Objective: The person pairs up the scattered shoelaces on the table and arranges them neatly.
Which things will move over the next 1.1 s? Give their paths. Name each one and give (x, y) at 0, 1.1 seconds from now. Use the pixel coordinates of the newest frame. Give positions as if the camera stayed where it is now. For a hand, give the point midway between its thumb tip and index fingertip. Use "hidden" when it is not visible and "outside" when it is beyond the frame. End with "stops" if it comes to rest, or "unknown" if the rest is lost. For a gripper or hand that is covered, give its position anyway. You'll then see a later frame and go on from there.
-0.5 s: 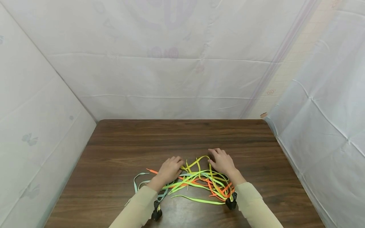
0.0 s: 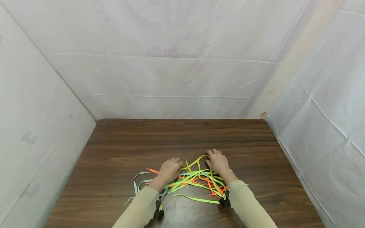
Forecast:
left hand: (178, 169) (171, 165)

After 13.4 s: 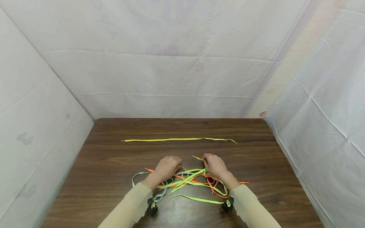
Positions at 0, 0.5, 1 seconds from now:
left hand: (175, 168) (162, 166) (147, 164)
right hand: (199, 162) (211, 159) (220, 160)

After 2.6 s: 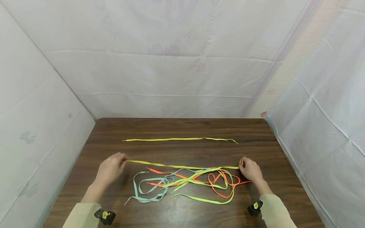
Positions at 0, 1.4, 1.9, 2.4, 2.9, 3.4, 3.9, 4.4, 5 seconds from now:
yellow shoelace: (185, 167) (184, 166) (183, 166) (181, 166) (176, 160) (170, 160) (167, 160) (164, 157) (164, 156)
left hand: (121, 162) (120, 160) (119, 160) (115, 161) (109, 159) (104, 158) (98, 156) (88, 157) (86, 157)
right hand: (236, 166) (201, 160) (187, 167) (189, 169) (197, 162) (206, 164) (210, 165) (219, 160) (230, 157)

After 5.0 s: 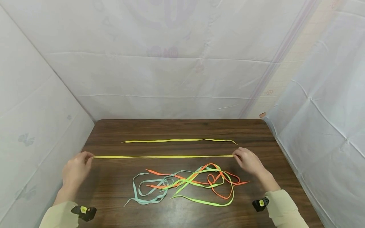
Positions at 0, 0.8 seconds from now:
yellow shoelace: (164, 157) (171, 147)
left hand: (86, 159) (96, 150)
right hand: (229, 157) (235, 146)

